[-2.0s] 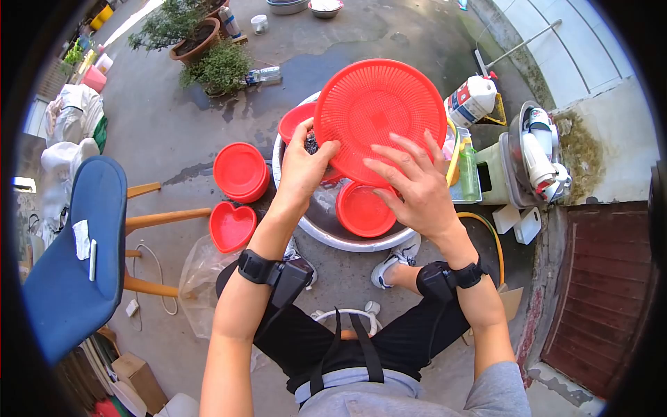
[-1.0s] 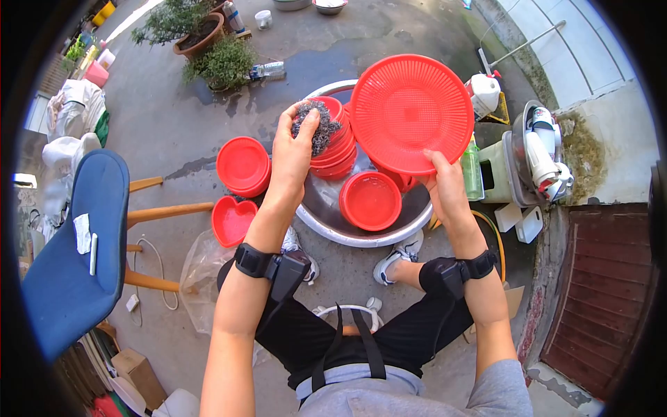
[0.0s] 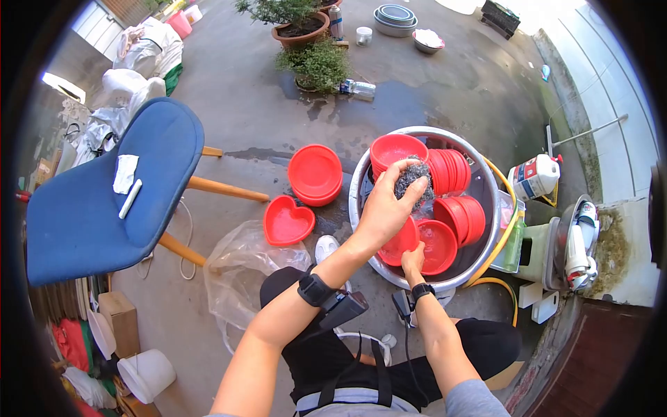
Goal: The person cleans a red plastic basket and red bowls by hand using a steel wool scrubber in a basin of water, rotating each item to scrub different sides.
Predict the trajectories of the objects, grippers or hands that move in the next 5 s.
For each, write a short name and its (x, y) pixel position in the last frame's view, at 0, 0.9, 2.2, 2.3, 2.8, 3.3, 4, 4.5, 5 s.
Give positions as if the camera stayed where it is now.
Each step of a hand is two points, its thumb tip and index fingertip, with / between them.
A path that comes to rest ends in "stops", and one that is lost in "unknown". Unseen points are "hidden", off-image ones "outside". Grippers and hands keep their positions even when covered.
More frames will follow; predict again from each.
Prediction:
steel wool scrubber: (413, 182) (420, 189) (462, 188) (468, 188) (455, 190) (456, 191) (473, 208) (465, 194) (461, 205)
round red plastic basket: (396, 239) (430, 235) (482, 205) (485, 203) (478, 203) (479, 202) (487, 198) (477, 201) (474, 202)
left hand: (423, 181)/(416, 165) (427, 189)/(425, 175) (457, 214)/(475, 195) (461, 218)/(481, 200) (442, 209)/(464, 195) (444, 209)/(461, 190) (460, 225)/(479, 198) (451, 212)/(472, 193) (448, 218)/(466, 200)
right hand: (408, 250)/(416, 242) (438, 254)/(439, 248) (498, 238)/(502, 223) (499, 238)/(503, 224) (498, 235)/(504, 218) (500, 232)/(505, 216) (503, 232)/(509, 214) (495, 235)/(505, 213) (493, 235)/(504, 212)

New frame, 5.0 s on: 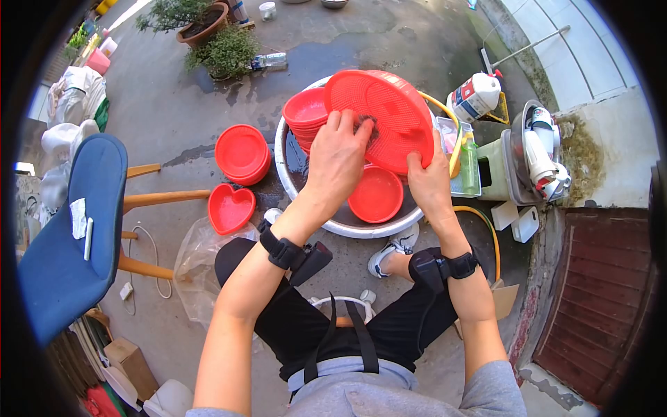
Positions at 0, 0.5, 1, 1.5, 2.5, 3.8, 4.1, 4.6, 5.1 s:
steel wool scrubber: (365, 129) (322, 156) (336, 191) (336, 190) (333, 176) (350, 173) (364, 162) (372, 157) (344, 149)
round red plastic basket: (379, 122) (372, 155) (339, 193) (342, 196) (377, 163) (362, 145) (297, 142) (241, 152) (241, 152)
left hand: (356, 147)/(369, 122) (317, 170)/(321, 144) (333, 201)/(338, 181) (333, 199)/(337, 180) (335, 187)/(335, 167) (328, 154)/(337, 158) (285, 167)/(296, 174) (271, 161)/(274, 171) (345, 136)/(338, 131)
right hand: (414, 151)/(420, 123) (399, 165)/(407, 152) (357, 208)/(354, 207) (359, 207)/(358, 209) (400, 181)/(410, 163) (354, 165)/(352, 160) (370, 155)/(367, 155) (380, 151)/(372, 150) (338, 166)/(349, 133)

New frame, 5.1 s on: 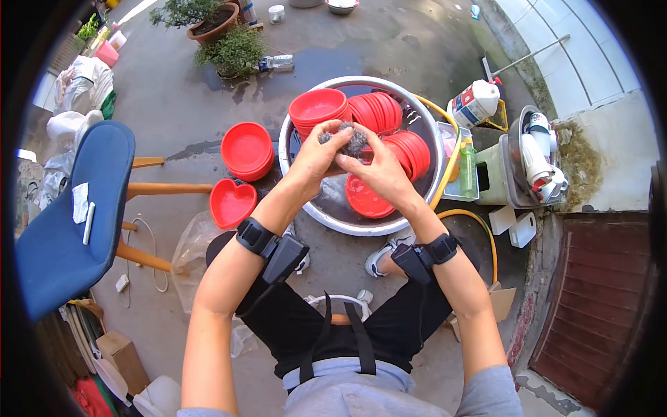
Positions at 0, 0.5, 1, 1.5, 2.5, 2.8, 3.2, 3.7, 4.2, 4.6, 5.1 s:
steel wool scrubber: (347, 142) (349, 127) (344, 131) (343, 130) (314, 131) (322, 131) (321, 108) (360, 107) (375, 120) (370, 113) (381, 124)
round red plastic basket: (371, 194) (371, 194) (375, 184) (392, 152) (371, 105) (384, 109) (400, 102) (381, 121) (383, 119) (375, 122) (370, 129)
left hand: (349, 128)/(342, 125) (343, 107)/(350, 110) (340, 112)/(346, 113) (341, 112)/(347, 114) (339, 124)/(320, 120) (348, 122)/(329, 118) (325, 106)/(316, 107) (355, 133)/(372, 113) (366, 144)/(380, 116) (363, 138)/(376, 106) (374, 146)/(389, 126)
right hand: (341, 156)/(353, 127) (376, 218)/(375, 209) (377, 203)/(377, 199) (409, 144)/(407, 148) (375, 160)/(369, 123) (403, 129)/(408, 112) (418, 136)/(417, 119) (407, 152)/(409, 126) (407, 147)/(405, 130) (400, 153)/(399, 130) (397, 155)/(397, 128)

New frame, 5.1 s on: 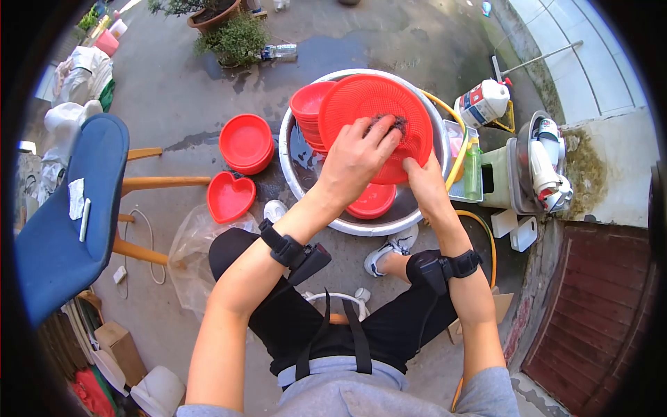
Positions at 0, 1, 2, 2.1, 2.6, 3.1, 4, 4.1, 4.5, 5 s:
steel wool scrubber: (389, 127) (391, 141) (373, 149) (374, 136) (352, 129) (325, 141) (309, 125) (312, 126) (311, 124) (322, 128)
round red plastic basket: (376, 129) (377, 126) (371, 130) (363, 134) (379, 117) (383, 146) (346, 189) (345, 189) (348, 191) (359, 185)
left hand: (380, 151)/(397, 131) (379, 161)/(396, 145) (361, 165)/(377, 144) (362, 153)/(375, 131) (350, 145)/(354, 121) (328, 157)/(324, 133) (310, 143)/(307, 114) (312, 144)/(308, 115) (313, 144)/(309, 114) (323, 146)/(319, 119)
right hand: (403, 159)/(404, 130) (403, 159)/(402, 132) (400, 156)/(403, 131) (394, 158)/(396, 130) (409, 143)/(419, 112) (401, 167)/(405, 153) (368, 193)/(374, 189) (367, 193)/(374, 190) (365, 196)/(368, 196) (371, 198)/(369, 199)

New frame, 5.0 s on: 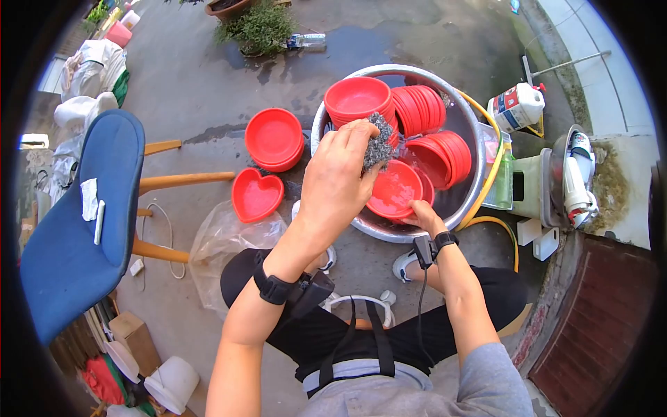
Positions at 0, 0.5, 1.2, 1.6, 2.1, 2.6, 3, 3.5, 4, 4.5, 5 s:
steel wool scrubber: (376, 143) (399, 180) (365, 124) (385, 145) (391, 113) (411, 150) (405, 146) (402, 141) (394, 133) (398, 151) (376, 146)
round red plastic basket: (393, 189) (422, 166) (416, 120) (435, 111) (412, 117) (412, 128) (411, 127) (409, 127) (410, 124) (441, 114) (394, 163)
left hand: (376, 163)/(374, 133) (395, 190)/(405, 164) (373, 128)/(362, 108) (391, 143)/(383, 125) (383, 142)/(400, 114) (399, 177)/(421, 150) (403, 169)/(409, 127) (392, 157)/(413, 130) (388, 147)/(403, 120) (376, 166)/(402, 133) (367, 165)/(376, 128)
right hand: (405, 203)/(403, 203) (446, 178)/(455, 157) (447, 159)/(490, 121) (451, 142)/(435, 127) (439, 157)/(442, 132) (447, 164)/(453, 134) (444, 167)/(450, 135) (441, 169)/(449, 136) (440, 168)/(449, 135) (461, 151)/(474, 127) (396, 184)/(396, 172)

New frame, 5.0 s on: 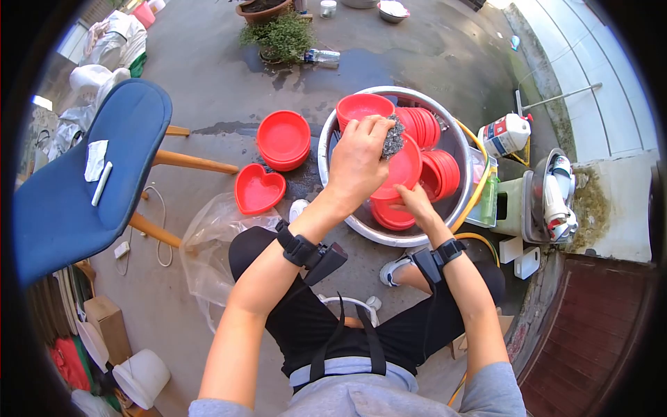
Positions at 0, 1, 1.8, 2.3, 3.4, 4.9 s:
steel wool scrubber: (390, 138) (390, 130) (401, 140) (417, 138) (349, 175) (396, 151)
round red plastic basket: (394, 168) (398, 199) (420, 181) (432, 162) (384, 189) (445, 162)
left hand: (380, 153)/(391, 123) (383, 147)/(390, 116) (397, 151)/(403, 125) (409, 156)/(420, 127) (352, 190)/(356, 181) (399, 163)/(397, 140)
right hand: (395, 185)/(394, 177) (394, 233)/(398, 221) (426, 181)/(427, 184) (452, 161)/(446, 165) (372, 216)/(367, 201) (459, 161)/(455, 158)

